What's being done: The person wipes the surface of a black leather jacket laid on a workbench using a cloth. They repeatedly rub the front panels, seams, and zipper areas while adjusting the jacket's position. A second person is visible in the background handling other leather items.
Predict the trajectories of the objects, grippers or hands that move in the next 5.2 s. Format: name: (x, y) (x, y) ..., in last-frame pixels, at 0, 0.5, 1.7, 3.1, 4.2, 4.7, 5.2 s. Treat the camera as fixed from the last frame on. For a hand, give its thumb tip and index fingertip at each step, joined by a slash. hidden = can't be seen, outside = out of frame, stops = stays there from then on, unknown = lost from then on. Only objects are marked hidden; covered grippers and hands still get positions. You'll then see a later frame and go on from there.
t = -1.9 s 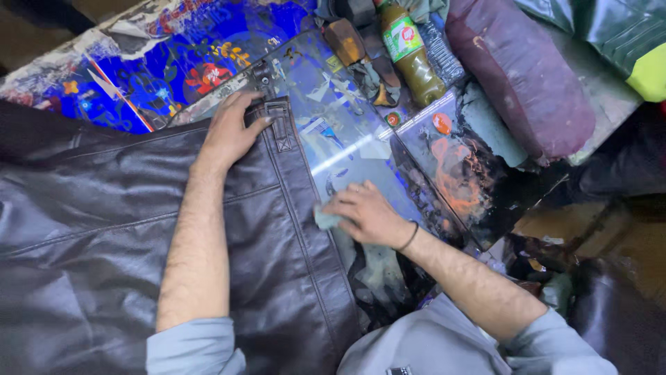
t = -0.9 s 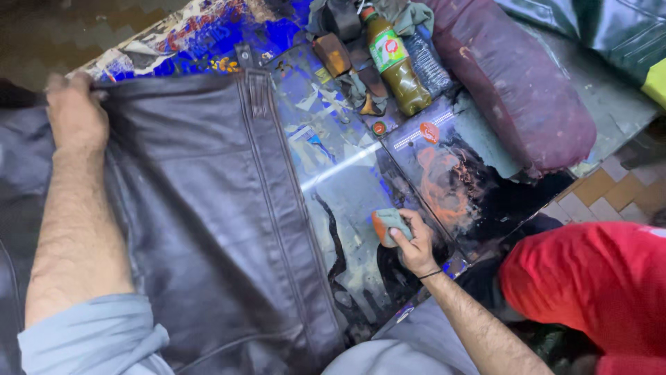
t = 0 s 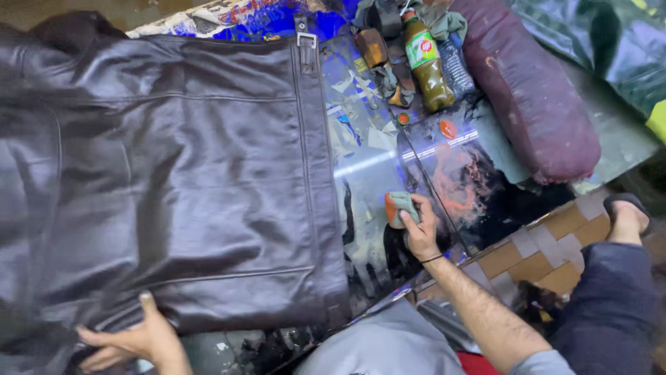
dark leather jacket: (130, 187) hidden (154, 227) (88, 308) (88, 232) (98, 197) (128, 182)
grey-green cloth pad with orange stain: (400, 208) (350, 164) (293, 214) (256, 296) (292, 171) (306, 126) (370, 154)
right hand: (403, 210)/(407, 197) (372, 167)/(354, 157) (313, 204)/(294, 209) (266, 301)/(244, 296) (300, 181)/(279, 179) (323, 124)/(304, 115) (368, 159)/(373, 142)

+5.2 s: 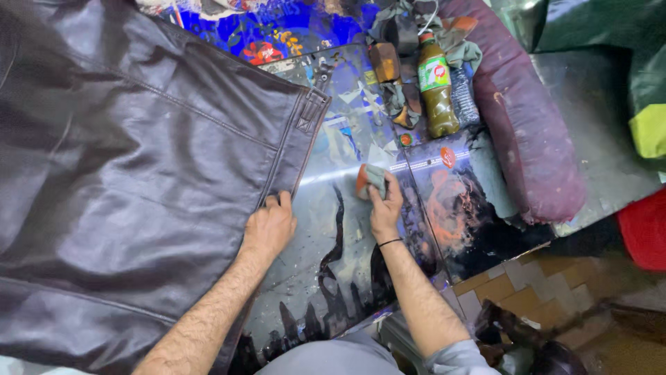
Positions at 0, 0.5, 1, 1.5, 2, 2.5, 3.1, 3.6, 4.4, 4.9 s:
dark leather jacket: (104, 182) (123, 163) (138, 211) (135, 238) (144, 218) (144, 217) (137, 230) (120, 242) (100, 235) (101, 239)
grey-green cloth pad with orange stain: (370, 181) (374, 184) (364, 198) (302, 260) (309, 262) (295, 281) (317, 307) (283, 318) (217, 344) (194, 348)
left hand: (290, 214)/(279, 200) (315, 148)/(306, 129) (268, 313)/(273, 284) (270, 284)/(272, 250) (273, 289)/(274, 250) (273, 314)/(267, 272) (266, 330)/(268, 306) (248, 298)/(247, 287) (229, 304)/(242, 286) (224, 302)/(233, 284)
right hand: (367, 186)/(375, 169) (371, 180)/(381, 163) (356, 203)/(367, 186) (303, 272)/(298, 256) (310, 272)/(305, 254) (297, 295)/(288, 277) (316, 316)/(315, 296) (282, 326)/(279, 310) (234, 355)/(207, 345) (215, 364)/(193, 347)

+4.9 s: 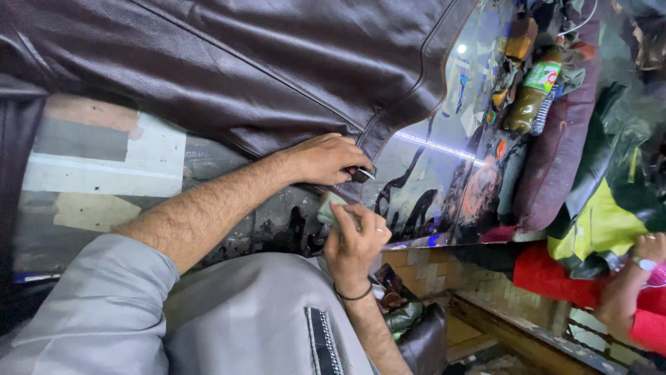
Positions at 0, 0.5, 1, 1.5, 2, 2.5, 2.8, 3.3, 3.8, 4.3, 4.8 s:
dark leather jacket: (245, 42) (236, 34) (242, 15) (250, 11) (243, 14) (238, 14) (244, 18) (246, 9) (247, 3) (246, 1) outside
grey-green cloth pad with orange stain: (331, 209) (364, 221) (389, 212) (385, 190) (356, 194) (338, 227) (392, 206) (393, 185) (383, 183) (387, 185) (407, 162)
left hand: (347, 180)/(368, 169) (351, 184)/(369, 170) (376, 164)/(377, 155) (377, 158)/(377, 148) (374, 160)/(374, 150) (374, 161)/(372, 150) (375, 155)/(370, 147) (378, 144)/(373, 147) (376, 139)/(374, 142) stops
right hand: (343, 230)/(341, 208) (366, 233)/(374, 215) (383, 211)/(395, 201) (374, 189)/(386, 180) (362, 213)/(358, 191) (349, 233)/(348, 211) (380, 208)/(393, 196) (394, 191)/(409, 180) (396, 192)/(396, 177) (398, 191)/(398, 178) (405, 167)/(419, 151)

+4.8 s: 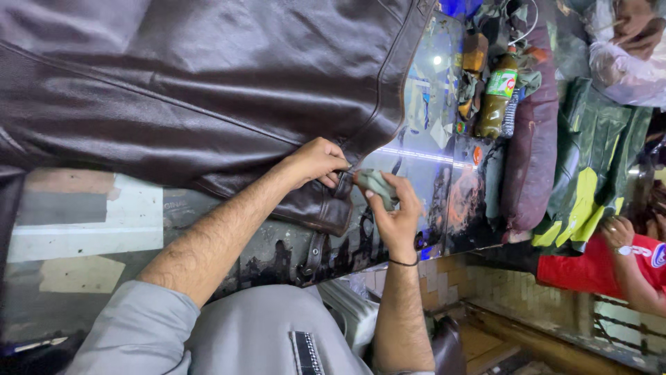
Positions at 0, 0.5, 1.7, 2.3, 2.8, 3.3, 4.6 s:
dark leather jacket: (198, 57) (196, 66) (196, 61) (200, 61) (195, 64) (194, 64) (216, 74)
grey-green cloth pad with orange stain: (374, 185) (362, 174) (370, 182) (354, 204) (361, 205) (354, 202) (355, 223)
left hand: (348, 164)/(348, 170) (349, 163)/(346, 168) (346, 160)/(345, 167) (347, 161)/(345, 170) (349, 162)/(346, 169) (347, 161)/(344, 169) (321, 269)/(311, 250)
right hand: (372, 190)/(382, 174) (358, 187)/(359, 166) (366, 193)/(373, 175) (356, 201)/(368, 189) (355, 200)/(366, 201) (367, 210)/(362, 194) (353, 227)/(358, 210)

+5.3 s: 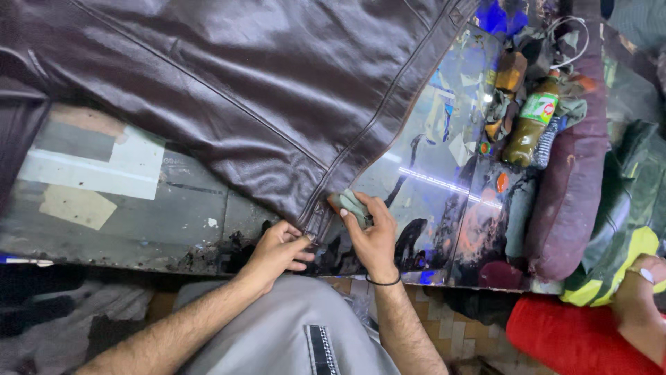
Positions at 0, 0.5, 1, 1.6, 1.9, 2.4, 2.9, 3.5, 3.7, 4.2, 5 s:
dark leather jacket: (260, 47) (283, 66) (288, 75) (294, 80) (291, 80) (288, 82) (286, 83) (279, 78) (279, 76) (280, 79) (276, 80)
grey-green cloth pad with orange stain: (351, 206) (326, 235) (328, 230) (342, 214) (337, 224) (342, 211) (337, 234) (331, 250) (337, 238) (330, 240) (339, 236)
left hand: (311, 237)/(305, 237) (317, 248)/(301, 235) (318, 252)/(301, 237) (318, 251)/(304, 231) (320, 257)/(303, 229) (317, 258)/(299, 224) (308, 252)/(298, 228) (299, 247)/(296, 228) (299, 248)/(295, 228) (300, 252)/(293, 226) (300, 255)/(292, 227)
right hand: (346, 211)/(355, 195) (334, 236)/(331, 215) (336, 243)/(329, 222) (345, 223)/(348, 203) (339, 231)/(340, 211) (341, 220)/(342, 202) (341, 244)/(342, 227) (337, 258)/(335, 239) (339, 249)/(340, 231) (333, 243)/(333, 223) (334, 248)/(334, 229)

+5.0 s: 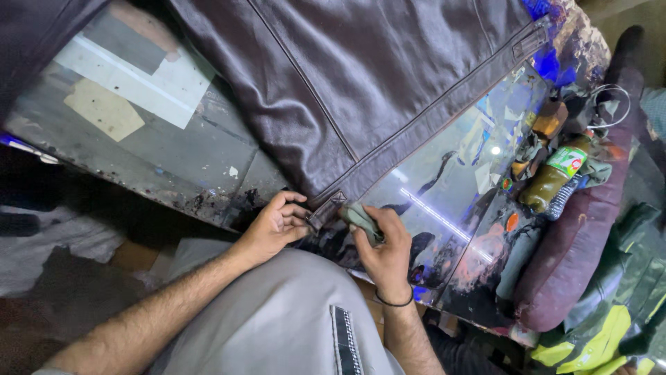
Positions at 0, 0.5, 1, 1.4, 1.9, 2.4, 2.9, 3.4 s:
dark leather jacket: (338, 47) (331, 36) (315, 21) (300, 9) (267, 11) (263, 6) outside (246, 4)
grey-green cloth pad with orange stain: (359, 219) (337, 199) (329, 176) (380, 172) (272, 167) (240, 165) (324, 124) (407, 87)
left hand: (306, 231)/(305, 201) (305, 230)/(301, 203) (290, 195)/(285, 181) (273, 178)/(262, 160) (171, 181)/(147, 134) (183, 197)/(173, 151) (163, 142)/(150, 108) (162, 143)/(151, 111)
right hand: (351, 230)/(356, 210) (349, 216)/(344, 195) (359, 182)/(342, 168) (383, 186)/(393, 164) (286, 185)/(266, 166) (275, 173)/(251, 156) (337, 133)/(321, 121) (402, 103)/(388, 88)

